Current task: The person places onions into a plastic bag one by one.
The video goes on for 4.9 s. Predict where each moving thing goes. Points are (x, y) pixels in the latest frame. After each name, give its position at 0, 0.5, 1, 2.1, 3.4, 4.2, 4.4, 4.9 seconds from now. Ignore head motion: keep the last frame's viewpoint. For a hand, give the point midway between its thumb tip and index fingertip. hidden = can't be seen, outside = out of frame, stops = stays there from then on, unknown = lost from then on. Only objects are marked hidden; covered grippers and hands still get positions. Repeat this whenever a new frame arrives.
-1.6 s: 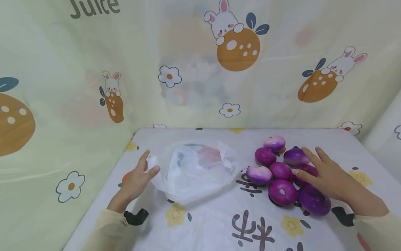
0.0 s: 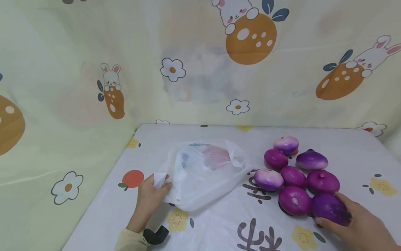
white plastic bag: (203, 173) (204, 173) (204, 173) (204, 172) (203, 173) (199, 171) (199, 171) (197, 167)
dark violet onion: (330, 209) (330, 209) (334, 206) (288, 188) (243, 180) (223, 178) (220, 178) (211, 177)
right hand: (328, 206) (331, 206) (336, 200) (289, 184) (244, 176) (226, 174) (222, 174) (212, 174)

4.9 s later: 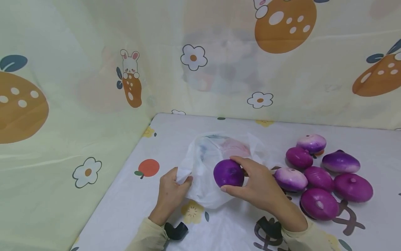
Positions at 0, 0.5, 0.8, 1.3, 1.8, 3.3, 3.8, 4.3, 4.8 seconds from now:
white plastic bag: (214, 162) (215, 159) (216, 159) (216, 159) (216, 160) (217, 162) (226, 166) stops
dark violet onion: (229, 174) (221, 175) (218, 177) (215, 179) (214, 182) (216, 183) stops
right hand: (231, 171) (225, 172) (221, 173) (218, 176) (218, 178) (227, 171) (272, 166) (308, 186) (318, 199)

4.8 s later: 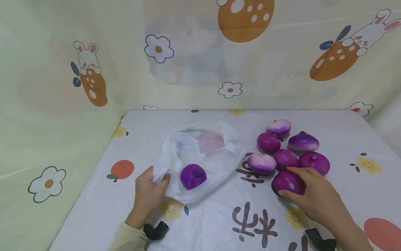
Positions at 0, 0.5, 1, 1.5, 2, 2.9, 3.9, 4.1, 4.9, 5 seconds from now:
magenta onion: (288, 183) (287, 185) (288, 185) (287, 186) (286, 185) (282, 184) (275, 184) (274, 183) (262, 179) (260, 177)
right hand: (286, 180) (284, 181) (285, 181) (284, 182) (282, 182) (279, 181) (274, 181) (273, 180) (263, 176) (261, 175)

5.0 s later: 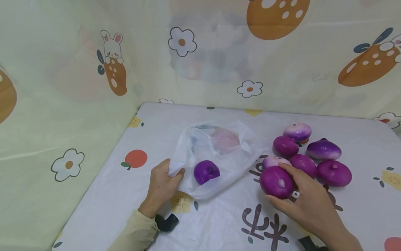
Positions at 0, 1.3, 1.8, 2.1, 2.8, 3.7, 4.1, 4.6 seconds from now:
magenta onion: (277, 182) (252, 166) (245, 162) (241, 160) (234, 157) (231, 162) (229, 164) (229, 166)
right hand: (276, 180) (252, 164) (246, 159) (242, 156) (236, 152) (234, 158) (232, 162) (231, 162)

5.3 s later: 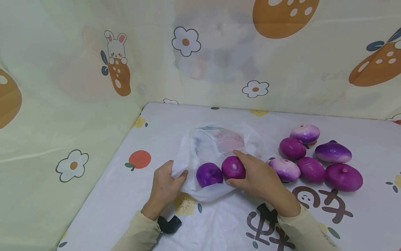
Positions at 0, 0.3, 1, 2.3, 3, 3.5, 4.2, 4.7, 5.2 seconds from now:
white and purple onion: (285, 170) (285, 170) (285, 170) (281, 172) (280, 174) (278, 175) (280, 170) (276, 169) (265, 163)
right hand: (237, 164) (241, 165) (275, 160) (277, 167) (277, 168) (274, 168) (276, 164) (273, 162) (263, 155)

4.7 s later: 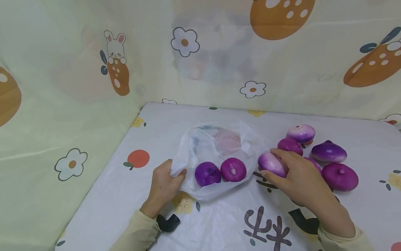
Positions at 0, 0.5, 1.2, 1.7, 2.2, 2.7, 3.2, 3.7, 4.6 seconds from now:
white plastic bag: (216, 155) (216, 155) (215, 155) (212, 155) (210, 155) (207, 156) (205, 155) stops
white and purple onion: (271, 164) (261, 158) (247, 152) (239, 147) (231, 145) (226, 144) (223, 144) (220, 146) (218, 148)
right hand: (270, 160) (260, 153) (246, 148) (239, 144) (233, 142) (228, 142) (225, 142) (222, 144) (220, 146)

